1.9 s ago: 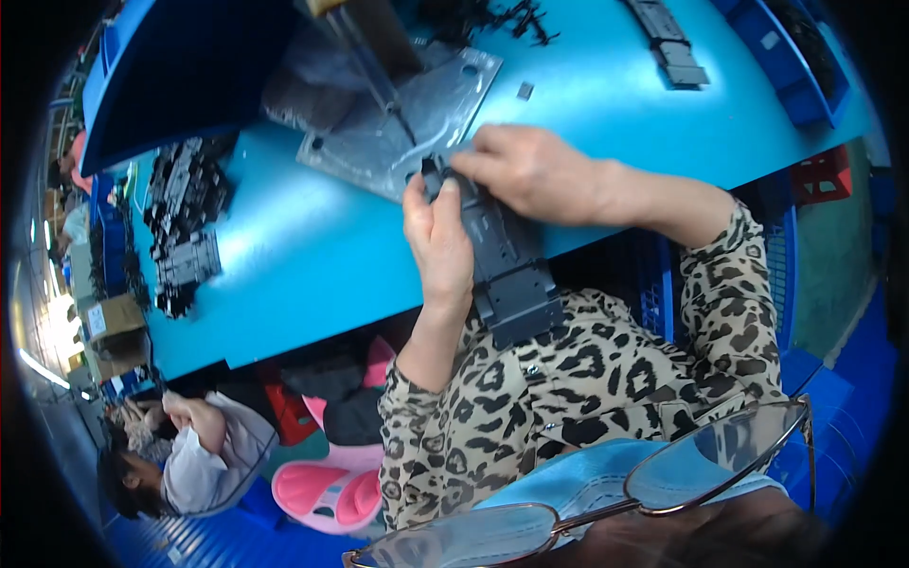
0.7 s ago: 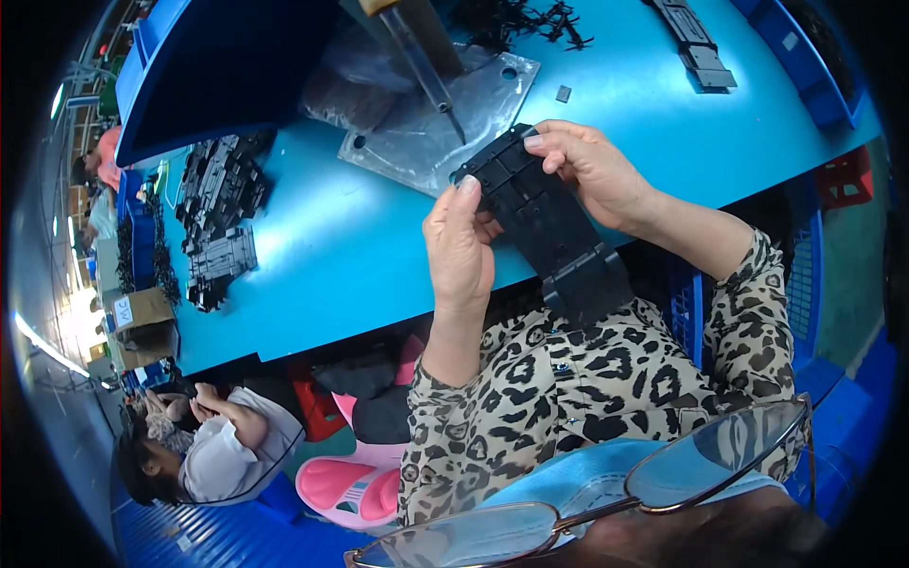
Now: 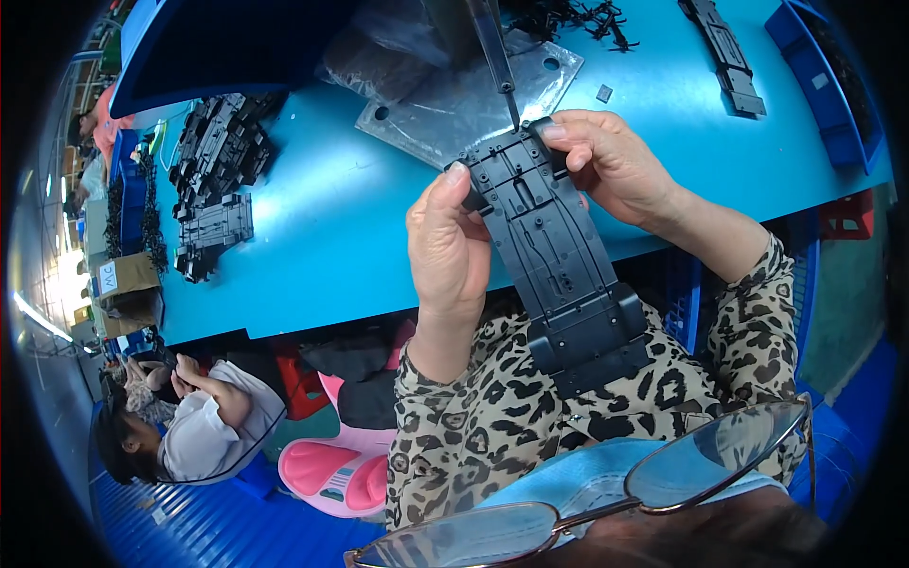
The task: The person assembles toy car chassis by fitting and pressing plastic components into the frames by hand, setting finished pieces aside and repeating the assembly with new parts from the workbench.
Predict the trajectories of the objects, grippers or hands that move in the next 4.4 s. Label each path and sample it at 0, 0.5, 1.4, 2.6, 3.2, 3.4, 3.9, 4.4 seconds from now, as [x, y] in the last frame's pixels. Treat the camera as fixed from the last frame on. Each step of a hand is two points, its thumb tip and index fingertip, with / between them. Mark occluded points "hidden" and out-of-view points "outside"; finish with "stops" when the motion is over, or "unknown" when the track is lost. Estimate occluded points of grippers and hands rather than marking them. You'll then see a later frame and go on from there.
left hand: [466, 178]/[479, 168] [457, 177]/[467, 169] [460, 180]/[473, 170] [461, 175]/[477, 164] [457, 178]/[474, 167] [453, 178]/[472, 166] [444, 178]/[462, 166] [442, 174]/[461, 164]

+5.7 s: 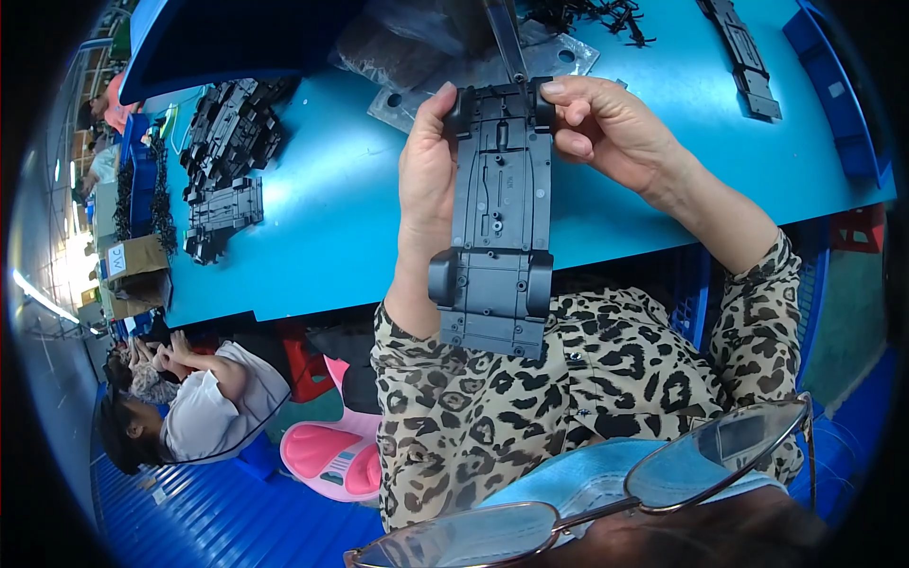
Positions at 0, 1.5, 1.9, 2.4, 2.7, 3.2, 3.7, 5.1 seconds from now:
black toy car chassis: [498, 213] [500, 217] [499, 218] [499, 217] [497, 219] [499, 213] [512, 203] [580, 221]
right hand: [556, 92]/[569, 111] [564, 90]/[584, 120] [564, 89]/[590, 121] [568, 91]/[591, 122] [569, 92]/[588, 120] [561, 85]/[589, 112] [550, 90]/[570, 108] [587, 87]/[575, 104]

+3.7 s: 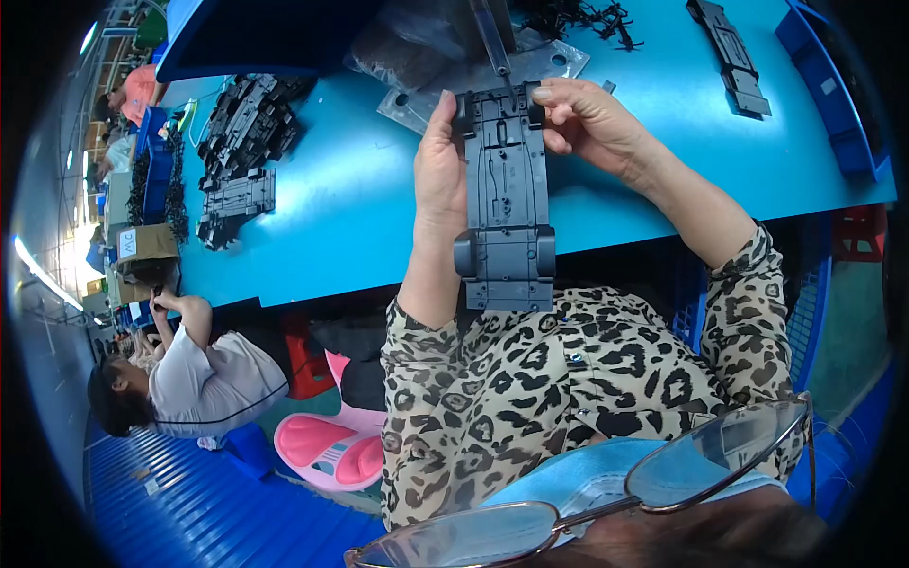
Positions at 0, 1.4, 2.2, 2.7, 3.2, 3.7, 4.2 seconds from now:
black toy car chassis: [506, 196] [568, 212] [580, 213] stops
left hand: [446, 96]/[493, 97] [465, 124]/[493, 125] [469, 124]/[506, 122] stops
right hand: [540, 91]/[559, 108] [574, 88]/[563, 103] [586, 87]/[575, 103] [586, 92]/[586, 112] [589, 89]/[588, 111] [589, 89]/[594, 115] [589, 91]/[600, 120]

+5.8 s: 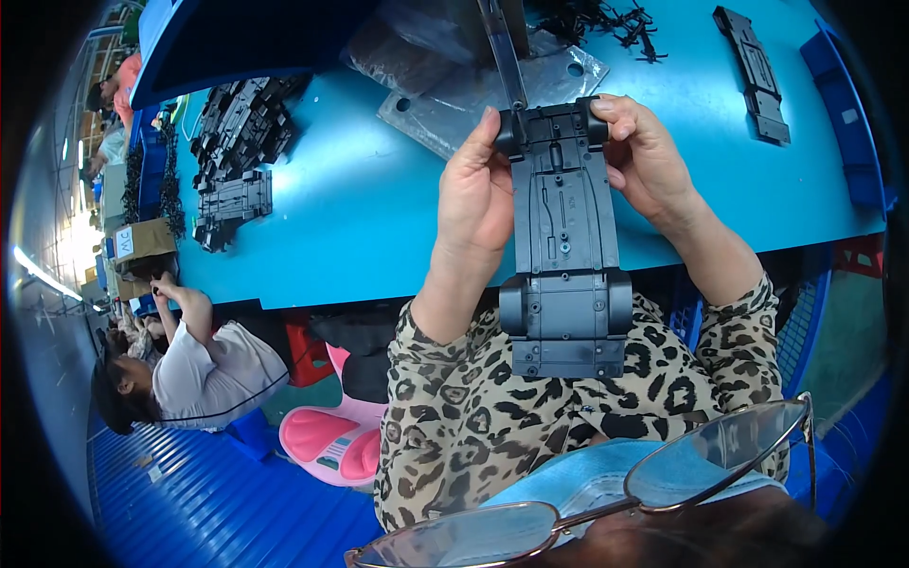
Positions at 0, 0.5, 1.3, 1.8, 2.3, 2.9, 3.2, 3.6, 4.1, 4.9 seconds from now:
right hand: [602, 102]/[619, 136] [608, 104]/[617, 137] [609, 101]/[629, 138] [611, 101]/[630, 134] [613, 104]/[631, 136] [613, 110]/[631, 136] [610, 109]/[626, 137] [597, 111]/[606, 133] [591, 114]/[606, 135] [586, 117]/[604, 137]

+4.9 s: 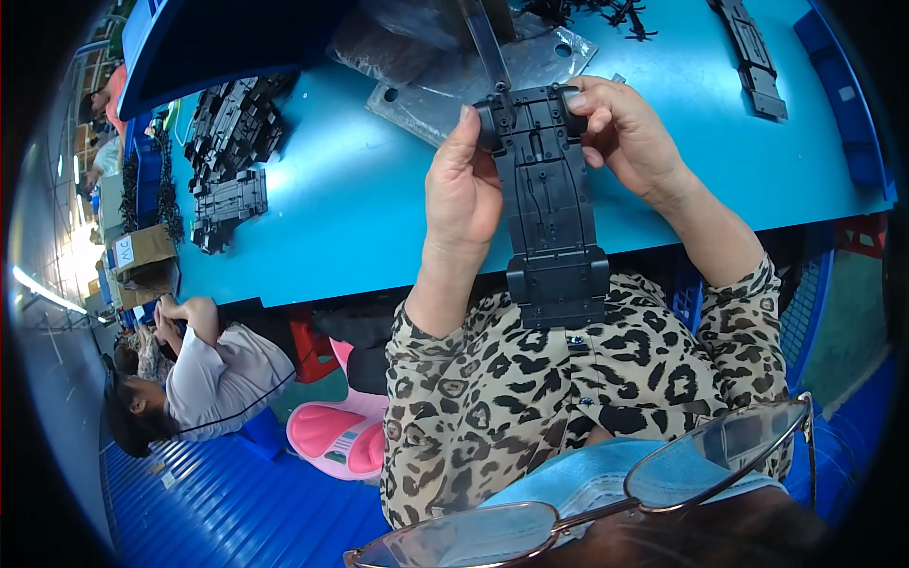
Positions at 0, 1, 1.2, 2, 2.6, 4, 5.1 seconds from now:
black toy car chassis: [548, 207] [477, 218] [366, 203] hidden hidden hidden hidden
black toy car chassis: [750, 57] [750, 57] [750, 57] [737, 26] [744, 41] [627, 161] [594, 193]
small black plastic axle piece: hidden hidden hidden hidden hidden [644, 22] [655, 58]
small black plastic axle piece: hidden hidden hidden hidden hidden outside [652, 45]
left hand: [463, 113]/[499, 106] [392, 149]/[408, 144] [277, 189]/[290, 171] [372, 195]/[389, 178] [482, 193]/[504, 184] [584, 132]/[610, 127] [558, 150]/[561, 136]
right hand: [575, 98]/[595, 117] [568, 108]/[546, 104] [577, 108]/[553, 105] [730, 55]/[732, 23] [755, 73]/[759, 54] [665, 243]/[678, 179] [677, 46]/[663, 31]

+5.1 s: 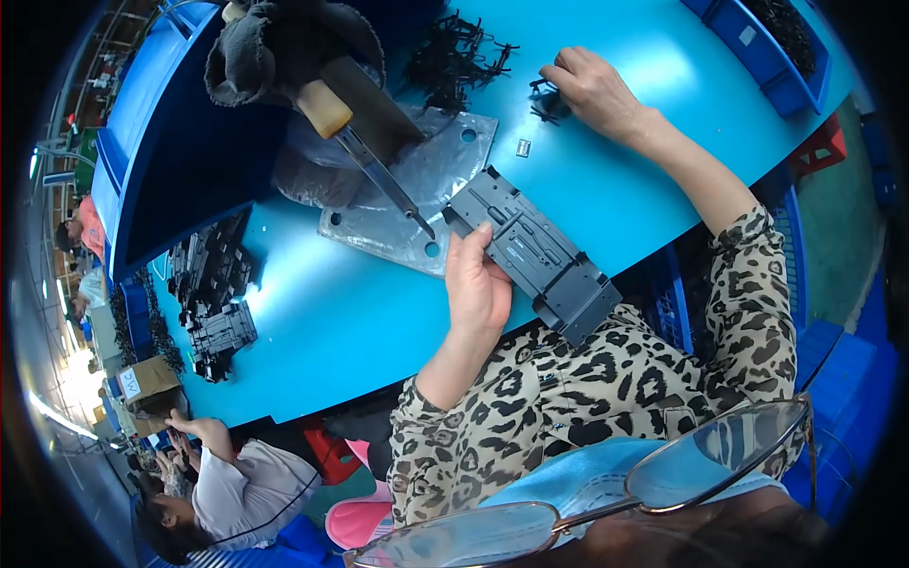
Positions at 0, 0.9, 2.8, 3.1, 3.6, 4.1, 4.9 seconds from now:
black toy car chassis: [530, 253] [529, 265] [541, 278] [540, 278] [543, 278] [534, 273] [531, 275]
small black plastic axle piece: [550, 105] [531, 202] [498, 221] [497, 223] [499, 223] [501, 215] [501, 212]
small black plastic axle piece: [545, 91] [545, 113] stops
left hand: [486, 227]/[486, 212] [483, 235]/[482, 219] [521, 236]/[509, 212] [521, 237]/[510, 211] [531, 247]/[511, 213] [500, 227]/[506, 217] [494, 225]/[505, 213]
right hand: [568, 81]/[551, 73] [567, 206]/[537, 187] [521, 215]/[505, 202] [518, 218]/[504, 206] [519, 222]/[513, 204] [532, 207]/[517, 191] [538, 212]/[516, 192]

